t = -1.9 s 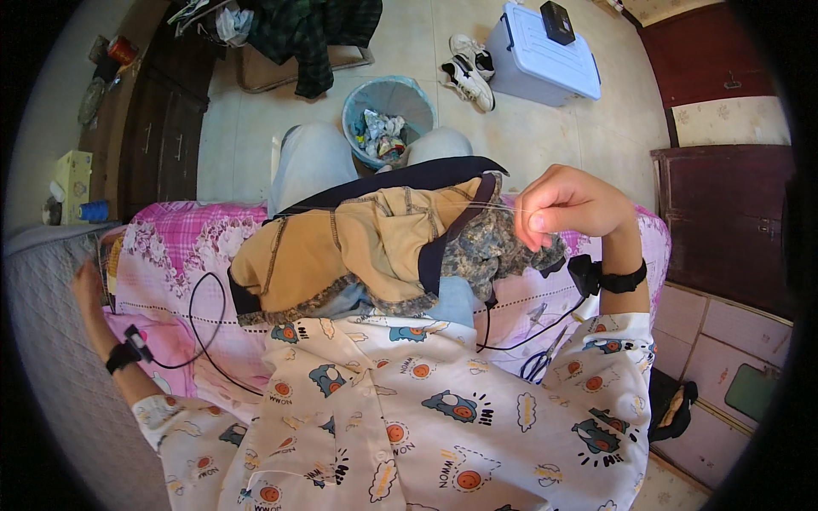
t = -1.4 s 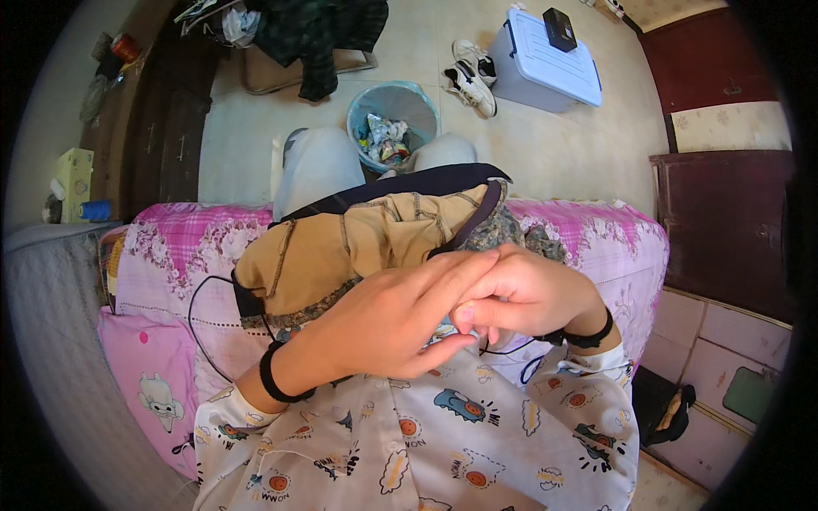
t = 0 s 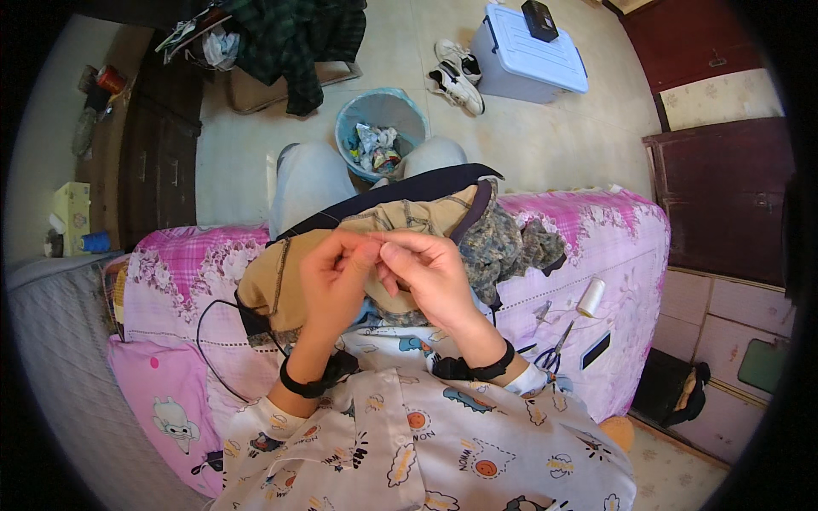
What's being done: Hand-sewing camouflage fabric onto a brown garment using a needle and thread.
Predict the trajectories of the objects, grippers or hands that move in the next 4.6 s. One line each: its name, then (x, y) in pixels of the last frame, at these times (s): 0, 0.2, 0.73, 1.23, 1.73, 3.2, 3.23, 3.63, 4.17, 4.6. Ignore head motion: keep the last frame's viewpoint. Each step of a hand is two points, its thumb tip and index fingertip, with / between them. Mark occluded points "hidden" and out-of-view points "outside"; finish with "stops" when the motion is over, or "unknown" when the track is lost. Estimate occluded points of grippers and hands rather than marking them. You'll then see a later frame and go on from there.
needle with white thread: (381, 243) (378, 252) (379, 263) (370, 264) (370, 261) (408, 267) (408, 268) (412, 262) (414, 265) (419, 270)
left hand: (371, 240)/(375, 246) (375, 254)/(372, 253) (379, 271)/(372, 266) (373, 272)/(369, 254) (361, 256)/(361, 239) (399, 263)/(392, 244) (399, 264)/(392, 243) (404, 255)/(379, 247) (403, 261)/(356, 249) (408, 276)/(357, 255)
right hand: (381, 252)/(366, 240) (383, 248)/(366, 242) (381, 259)/(369, 252) (379, 266)/(377, 256) (378, 269)/(376, 260) (397, 275)/(412, 231) (398, 275)/(411, 231) (409, 264)/(416, 222) (406, 272)/(421, 216) (423, 273)/(420, 257)

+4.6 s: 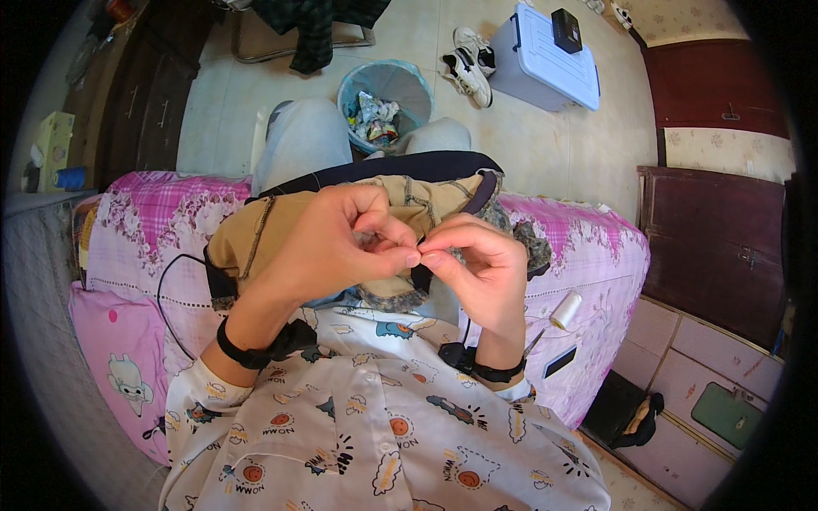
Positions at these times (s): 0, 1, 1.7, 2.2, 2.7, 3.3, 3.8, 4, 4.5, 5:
needle with white thread: (421, 254) (425, 243) (430, 250) (437, 255) (426, 238) (450, 249) (372, 186) (356, 181) (357, 163) (353, 166)
left hand: (406, 259)/(354, 226) (412, 241)/(362, 238) (416, 254)/(361, 232) (418, 270)/(408, 246) (336, 265)/(338, 240) (422, 263)/(422, 251) (355, 183)/(363, 172) (344, 170)/(353, 159) (338, 150)/(345, 136) (331, 150)/(341, 151)
right hand: (423, 258)/(424, 240) (428, 246)/(428, 237) (430, 256)/(424, 231) (450, 239)/(452, 235) (514, 220)/(510, 221) (472, 242)/(469, 236) (391, 200)/(385, 195) (399, 181)/(397, 150) (371, 175)/(346, 177) (376, 173)/(362, 177)

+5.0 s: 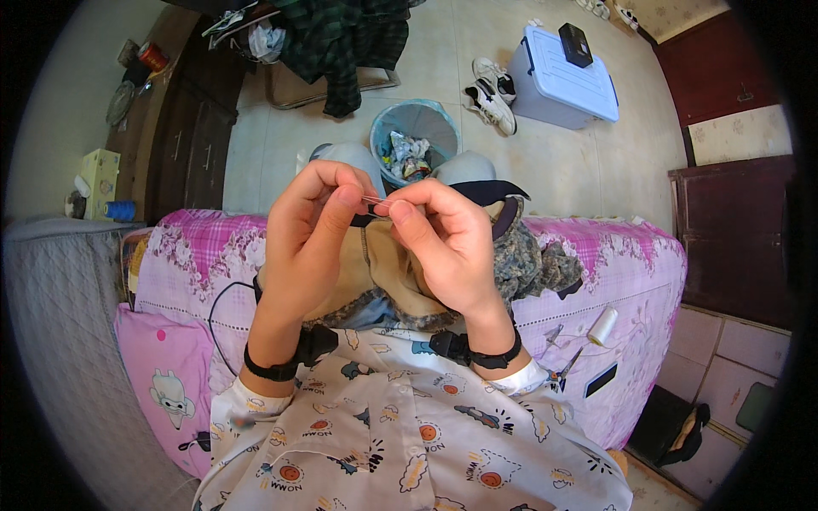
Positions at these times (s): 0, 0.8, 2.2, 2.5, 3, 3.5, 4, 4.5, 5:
needle with white thread: (374, 201) (382, 219) (383, 219) (388, 222) (382, 226) (389, 218) (422, 206) (413, 213) (356, 226)
left hand: (355, 189)/(363, 189) (368, 219)/(365, 204) (370, 223)/(357, 211) (371, 225)/(360, 215) (369, 224)/(358, 217) (380, 221)/(372, 215) (403, 231)/(400, 226) (418, 221)/(428, 208) (309, 288)/(318, 257)
right hand: (393, 205)/(384, 209) (395, 217)/(388, 222) (391, 214)/(393, 223) (405, 205)/(397, 225) (389, 234)/(392, 228) (390, 227)/(393, 202) (424, 211)/(433, 203) (423, 227)/(431, 216) (321, 253)/(281, 255)

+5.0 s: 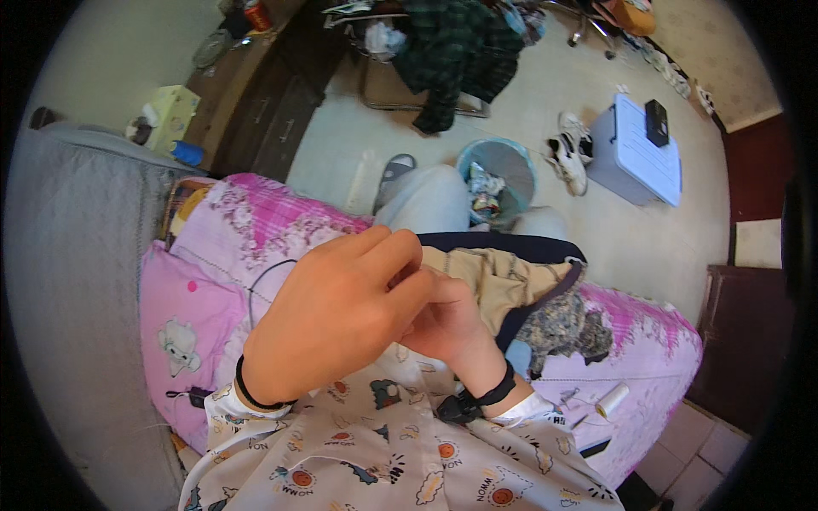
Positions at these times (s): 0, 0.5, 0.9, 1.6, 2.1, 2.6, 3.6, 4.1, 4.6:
needle with white thread: (471, 261) (412, 260) (424, 244) (420, 240) (397, 275) (409, 282) (437, 293) (410, 302) (436, 290)
left hand: (404, 303)/(427, 278) (391, 277)/(393, 256) (419, 254)/(414, 237) (410, 241)/(405, 239) (381, 279)/(390, 274) (384, 268)/(383, 272) (409, 288)/(413, 295) (399, 302)/(414, 307) (416, 299)/(422, 281)
right hand: (423, 273)/(382, 264) (400, 263)/(390, 262) (417, 249)/(424, 239) (419, 251)/(423, 241) (388, 254)/(375, 252) (404, 273)/(389, 264) (411, 291)/(425, 283) (420, 311)/(415, 297) (432, 285)/(441, 278)

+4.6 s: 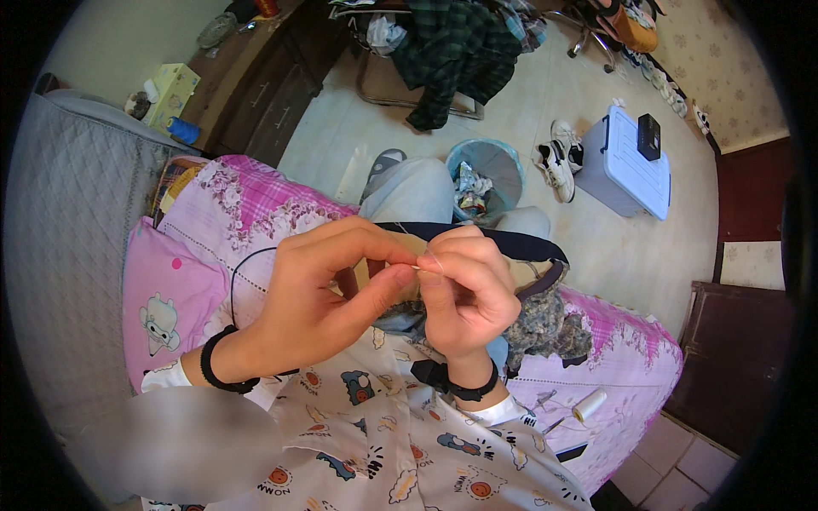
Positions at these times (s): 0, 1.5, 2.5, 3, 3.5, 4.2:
needle with white thread: (419, 266) (406, 251) (409, 256) (408, 248) stops
left hand: (399, 274)/(407, 255) (382, 257)/(383, 252) (395, 252)/(400, 240) (392, 249)/(391, 239) (383, 241)/(382, 230) (397, 234)/(392, 230)
right hand: (416, 262)/(425, 253) (404, 256)/(414, 247) (408, 262)/(416, 253) (407, 257)/(414, 248) (416, 254)/(421, 242) (439, 248)/(466, 212)

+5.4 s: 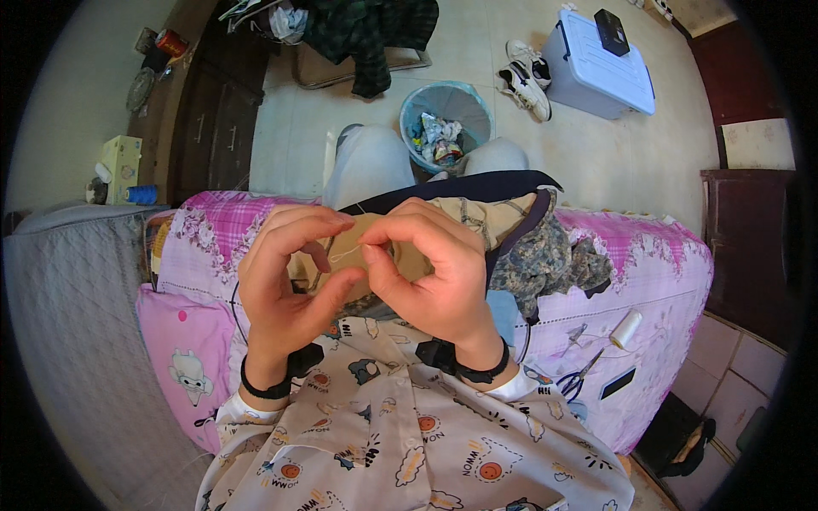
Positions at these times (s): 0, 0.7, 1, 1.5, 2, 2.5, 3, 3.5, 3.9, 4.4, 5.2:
needle with white thread: (348, 252) (345, 265) (354, 284) (356, 302) (375, 281) (375, 272) (365, 266) (374, 254) (372, 244) (374, 255) (396, 221)
left hand: (358, 254)/(333, 230) (341, 261)/(321, 246) (354, 289)/(335, 264) (352, 303)/(310, 281) (369, 289)/(319, 235) (359, 275)/(320, 251) (354, 262)/(310, 246) (362, 245)/(316, 266) (360, 232)/(316, 254) (361, 248)/(317, 244) (388, 223)/(371, 192)
right hand: (370, 247)/(374, 237) (356, 285)/(356, 272) (366, 279)/(361, 275) (363, 286)/(355, 285) (399, 267)/(387, 261) (398, 262)/(387, 256) (374, 273)/(370, 254) (378, 254)/(376, 244) (379, 247)/(375, 237) (390, 250)/(381, 248) (399, 228)/(406, 214)

